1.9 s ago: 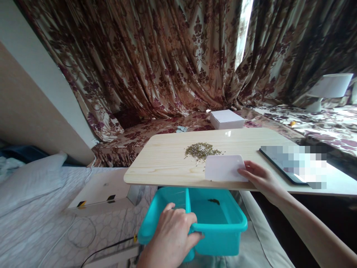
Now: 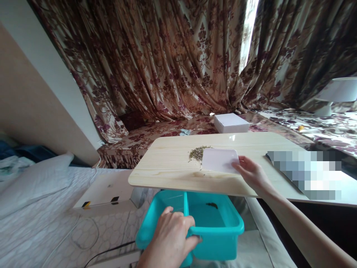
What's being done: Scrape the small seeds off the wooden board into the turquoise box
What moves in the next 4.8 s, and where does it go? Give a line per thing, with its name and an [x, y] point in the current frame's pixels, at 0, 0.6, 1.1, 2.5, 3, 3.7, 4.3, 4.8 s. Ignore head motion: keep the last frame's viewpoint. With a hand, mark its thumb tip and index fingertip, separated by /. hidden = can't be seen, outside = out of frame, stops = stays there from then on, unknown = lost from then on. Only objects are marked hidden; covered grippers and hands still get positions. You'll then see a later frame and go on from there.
white plastic scraper: [220, 161] [217, 163] [211, 170] [238, 160] [233, 160] [232, 161] [227, 162] [217, 174]
turquoise divided plastic box: [191, 224] [186, 223] [183, 224] [242, 227] stops
left hand: [198, 238]/[192, 237] [193, 236]/[190, 232] [191, 238]/[184, 237] [255, 254]/[247, 240] [257, 253]/[247, 244] [257, 253]/[247, 244] [255, 253]/[245, 242] [252, 251]/[243, 241]
right hand: [231, 161]/[232, 161] [228, 163]/[228, 163] [224, 171]/[223, 170] [250, 162]/[250, 161] [244, 161]/[246, 161] [244, 164]/[245, 162] [238, 165]/[239, 163] [230, 174]/[228, 173]

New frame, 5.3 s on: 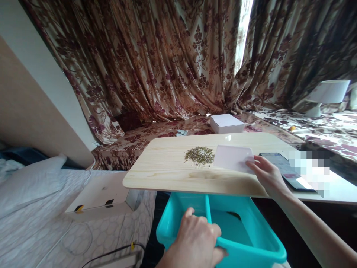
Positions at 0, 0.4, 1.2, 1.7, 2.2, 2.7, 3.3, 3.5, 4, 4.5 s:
white plastic scraper: [234, 159] [228, 157] [226, 159] [226, 160] [222, 158] [221, 158] [223, 159] stops
turquoise divided plastic box: [218, 229] [197, 227] [198, 228] [199, 228] [196, 228] stops
left hand: [222, 250]/[215, 243] [205, 242]/[200, 238] [205, 244]/[201, 239] [206, 245]/[201, 240] [203, 244]/[198, 242] [204, 244]/[199, 241] [201, 237]/[197, 238] [201, 239]/[197, 240] [201, 238]/[197, 239] [201, 241]/[196, 239]
right hand: [246, 160]/[247, 158] [240, 159]/[240, 155] [238, 159]/[239, 156] [237, 160]/[238, 158] [233, 158]/[233, 155] [232, 158]/[231, 155] [235, 159]/[234, 156] stops

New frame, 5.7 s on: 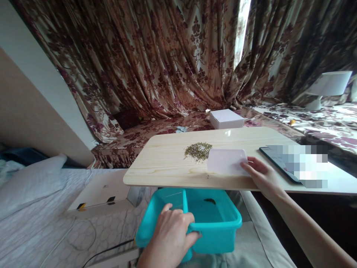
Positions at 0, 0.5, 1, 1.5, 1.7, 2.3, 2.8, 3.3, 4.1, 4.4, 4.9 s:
white plastic scraper: [227, 162] [226, 168] [223, 153] [218, 154] [218, 154] [213, 152] [214, 153] [217, 156] [221, 168] [231, 155] [226, 153]
turquoise divided plastic box: [190, 220] [191, 222] [194, 222] [195, 222] [195, 223] [193, 219] [192, 219] [192, 220] [191, 216] [214, 213] [233, 215]
left hand: [198, 234]/[193, 232] [199, 233]/[195, 232] [201, 237]/[195, 235] [202, 237]/[195, 237] [202, 237]/[195, 236] [199, 235]/[195, 230] [198, 238]/[193, 231] [198, 239]/[193, 232] [196, 238]/[192, 229] [216, 234]/[213, 229] [246, 246]/[235, 232]
right hand: [241, 162]/[241, 160] [240, 168]/[239, 165] [234, 152]/[236, 152] [229, 153]/[230, 151] [229, 153]/[229, 151] [223, 150]/[223, 149] [225, 152]/[225, 151] [227, 155]/[228, 154] [237, 165]/[234, 162] [244, 158]/[245, 155] [236, 153]/[237, 152]

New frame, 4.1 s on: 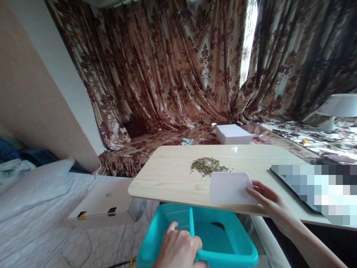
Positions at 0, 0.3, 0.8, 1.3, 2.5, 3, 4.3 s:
white plastic scraper: [231, 188] [241, 175] [235, 172] [230, 186] [221, 178] [229, 178] [229, 171]
turquoise divided plastic box: [198, 240] [223, 239] [244, 244] [245, 245] [243, 247] [235, 247] [197, 245]
left hand: [204, 267]/[199, 256] [227, 266]/[222, 260] outside/[248, 267] outside/[249, 267] outside/[247, 263] outside/[235, 264] [204, 261]/[200, 260]
right hand: [248, 187]/[244, 183] [255, 180]/[255, 176] [247, 174]/[247, 172] [245, 190]/[243, 188] [232, 179]/[233, 177] [243, 180]/[241, 177] [242, 174]/[241, 169]

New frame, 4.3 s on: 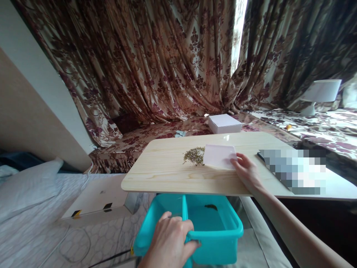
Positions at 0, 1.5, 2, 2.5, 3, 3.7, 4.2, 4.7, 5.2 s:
white plastic scraper: [220, 157] [220, 158] [218, 159] [215, 159] [213, 162] [216, 165] [204, 165] [214, 159] [211, 157]
turquoise divided plastic box: [190, 227] [188, 228] [187, 228] [186, 226] [189, 226] [186, 228] [179, 227] stops
left hand: [196, 240]/[193, 240] [195, 239]/[192, 239] [195, 240]/[191, 240] [195, 241]/[190, 239] [196, 239]/[193, 238] [194, 238]/[190, 238] [187, 237]/[184, 237] stops
right hand: [231, 159]/[231, 155] [232, 159]/[232, 155] [231, 160]/[230, 157] [226, 159]/[225, 156] [225, 160]/[224, 158] [227, 165]/[228, 163] [215, 163]/[216, 162] [224, 159]/[226, 158] [222, 157]/[221, 155]

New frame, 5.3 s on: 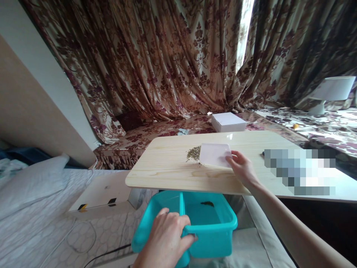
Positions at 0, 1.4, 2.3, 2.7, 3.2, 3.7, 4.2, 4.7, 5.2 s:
white plastic scraper: [215, 155] [215, 159] [218, 166] [213, 164] [212, 169] [227, 172] [215, 156] stops
right hand: [226, 156]/[226, 153] [227, 158]/[227, 156] [231, 165]/[232, 164] [224, 164]/[224, 163] [225, 168]/[225, 166] [242, 170]/[241, 167] [226, 156]/[226, 154] stops

